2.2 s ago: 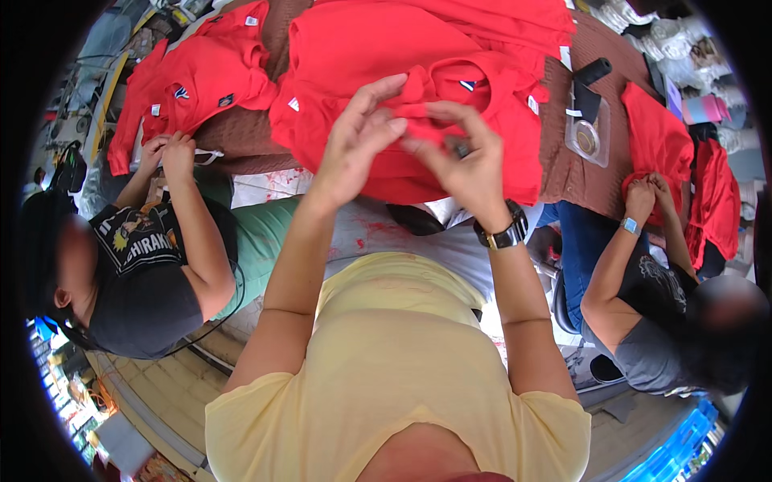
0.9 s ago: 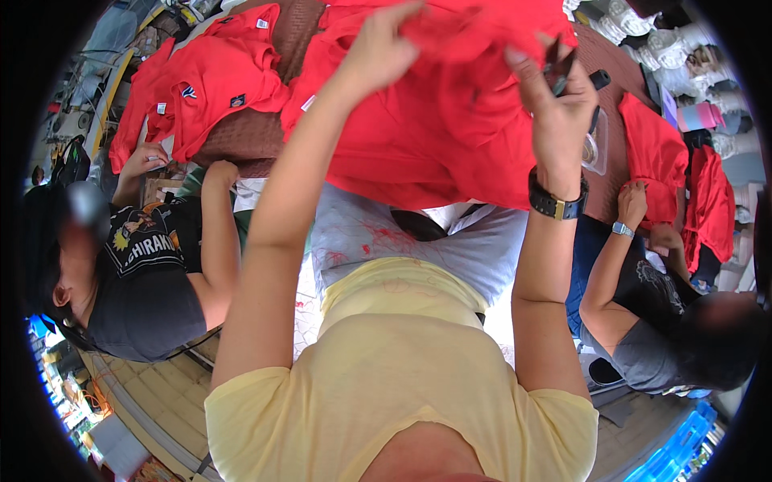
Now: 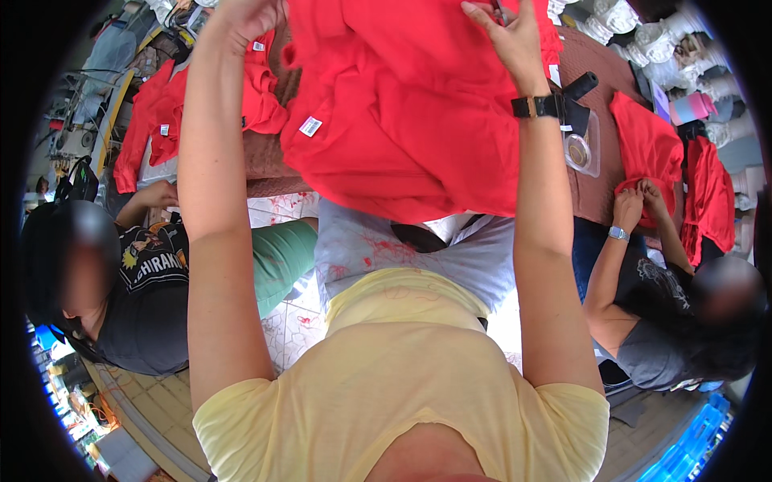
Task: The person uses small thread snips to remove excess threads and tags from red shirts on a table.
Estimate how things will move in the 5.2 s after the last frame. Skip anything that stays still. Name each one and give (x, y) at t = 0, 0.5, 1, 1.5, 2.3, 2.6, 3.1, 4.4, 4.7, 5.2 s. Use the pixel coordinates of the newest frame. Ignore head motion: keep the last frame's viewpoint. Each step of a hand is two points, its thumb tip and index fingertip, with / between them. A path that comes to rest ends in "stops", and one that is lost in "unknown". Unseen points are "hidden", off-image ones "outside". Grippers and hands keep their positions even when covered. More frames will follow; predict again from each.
red shirt: (404, 90) (393, 65) (358, 74) (416, 102) (414, 110) (416, 112) (403, 115) (394, 116) stops
black thread snips: (502, 13) (340, 87) (350, 148) (538, 147) (485, 163) (483, 162) (464, 192) (448, 156) (447, 152) (435, 175)
right hand: (512, 1)/(517, 3) (297, 108)/(348, 78) (310, 153)/(319, 142) (513, 138)/(510, 136) (462, 160)/(477, 141) (470, 150)/(476, 134) (442, 177)/(450, 174) (428, 147)/(434, 144) (425, 150)/(428, 146) (435, 157)/(421, 172)

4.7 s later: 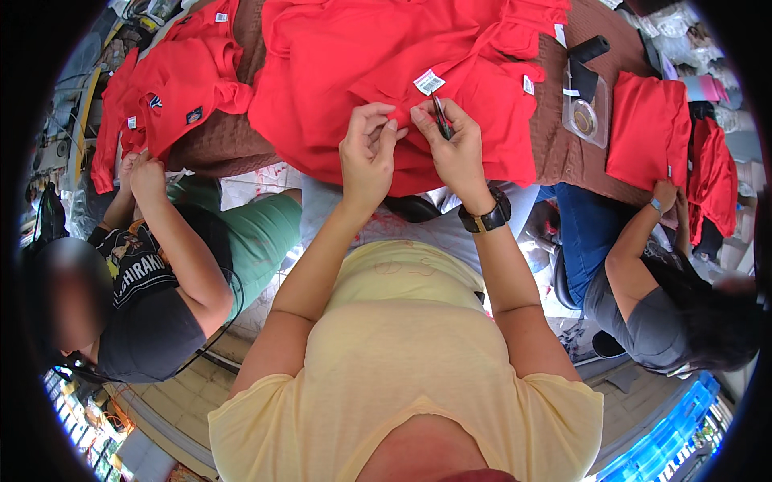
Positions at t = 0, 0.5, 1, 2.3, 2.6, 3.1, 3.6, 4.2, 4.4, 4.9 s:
black thread snips: (442, 118) (428, 146) (421, 139) (421, 143) (418, 140) (429, 145) (446, 124) (457, 112) (441, 128) (421, 138)
left hand: (393, 122)/(392, 110) (388, 113)/(392, 110) (390, 116)/(395, 118) (390, 125)/(391, 121) (395, 130)/(395, 125) (396, 136)/(396, 130) (390, 111)/(378, 102) (414, 121)/(416, 108) (417, 119)/(413, 111) (395, 110)/(400, 112)
right hand: (415, 116)/(419, 111) (428, 125)/(412, 142) (424, 112)/(411, 149) (418, 120)/(419, 154) (415, 115)/(416, 152) (425, 118)/(425, 153) (424, 127)/(431, 114) (429, 107)/(432, 113) (426, 112)/(435, 114) (423, 112)/(414, 149)

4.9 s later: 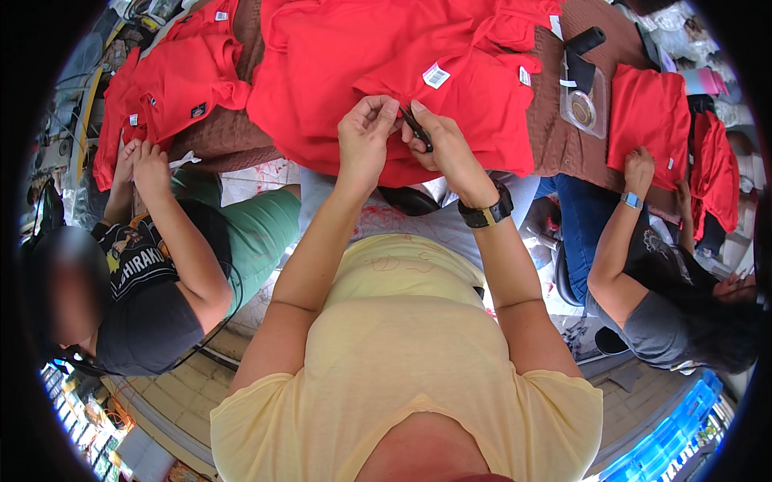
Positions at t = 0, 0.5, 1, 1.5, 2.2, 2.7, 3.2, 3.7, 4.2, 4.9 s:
black thread snips: (416, 128) (442, 126) (441, 130) (439, 136) (432, 121) (407, 123) (405, 119) (468, 116) (458, 124) (469, 86)
left hand: (390, 100)/(396, 103) (386, 106)/(383, 96) (404, 114)/(390, 93) (393, 104)/(393, 102) (401, 102)/(395, 96) (389, 97)/(391, 101) (389, 104)/(390, 105) (395, 123)/(376, 107) (394, 116)/(379, 111) (389, 100)/(373, 90)
right hand: (418, 102)/(409, 138) (438, 101)/(432, 135) (413, 124)/(421, 105) (416, 130)/(422, 116) (411, 118)/(415, 103) (414, 100)/(398, 137) (408, 99)/(404, 138) (443, 117)/(442, 124) (435, 129)/(435, 119) (439, 76)/(436, 81)

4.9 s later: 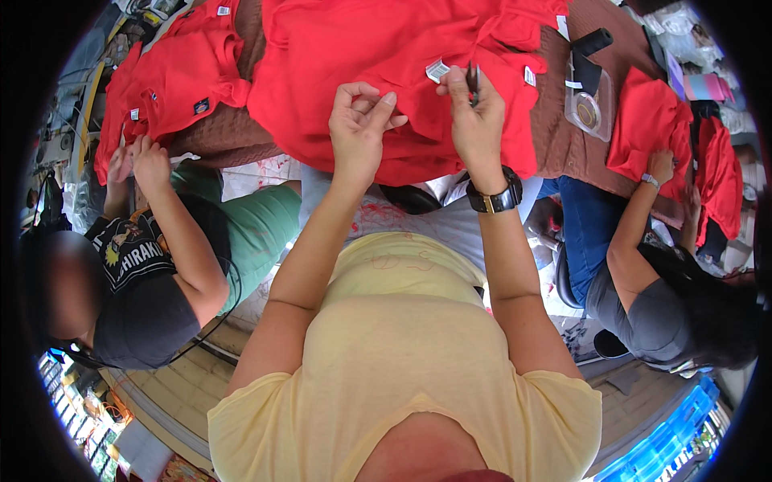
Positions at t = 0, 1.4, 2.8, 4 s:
black thread snips: (473, 84) (438, 121) (435, 114) (508, 126)
left hand: (392, 97)/(376, 87) (403, 110)/(405, 98) (386, 89)/(387, 76) (464, 101)/(462, 97)
right hand: (443, 74)/(439, 79) (416, 112)/(423, 116) (414, 109)/(425, 97) (490, 109)/(480, 114)

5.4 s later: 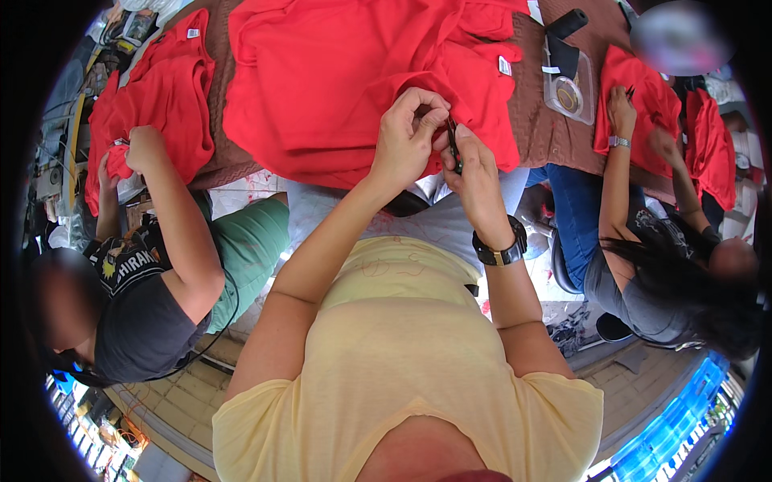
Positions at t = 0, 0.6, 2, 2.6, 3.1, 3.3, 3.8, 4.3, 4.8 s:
black thread snips: (454, 145) (485, 150) (447, 143) (492, 126) (479, 123) (482, 123) (491, 127) (476, 132) (459, 143)
left hand: (443, 110)/(442, 112) (425, 127)/(425, 126) (437, 105)/(443, 109) (437, 112)/(434, 97) (447, 117)/(445, 105) (445, 114)/(444, 111) (441, 112)/(442, 112) stops
right hand: (466, 126)/(441, 150) (484, 124)/(466, 153) (454, 127)/(435, 145) (470, 121)/(467, 123) (461, 113)/(459, 116) (464, 114)/(460, 117) (481, 124)/(469, 128) (457, 123)/(458, 118) (468, 131)/(447, 148)

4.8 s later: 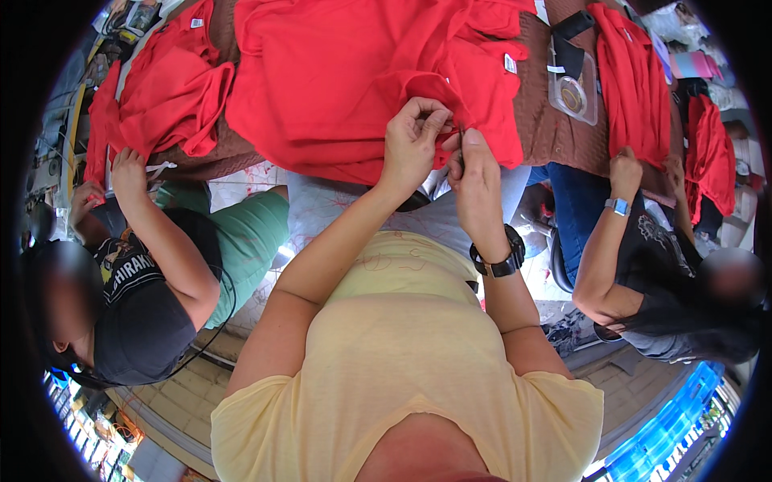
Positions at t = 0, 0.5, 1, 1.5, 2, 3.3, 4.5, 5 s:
black thread snips: (462, 145) (454, 132) (456, 145) (454, 140) (483, 123) (490, 122) (512, 135) (482, 98)
left hand: (442, 109)/(446, 112) (447, 114)/(448, 118) (444, 116)/(444, 118) (447, 120)/(449, 122) (448, 118)/(442, 107) (448, 105)/(453, 109) (406, 90)/(397, 82) (325, 26)/(321, 7)
right hand: (471, 133)/(449, 149) (460, 128)/(443, 148) (464, 129)/(446, 155) (460, 128)/(448, 153) (462, 116)/(459, 114) (474, 113)/(471, 112) (490, 124)/(486, 126) (455, 97)/(451, 104)

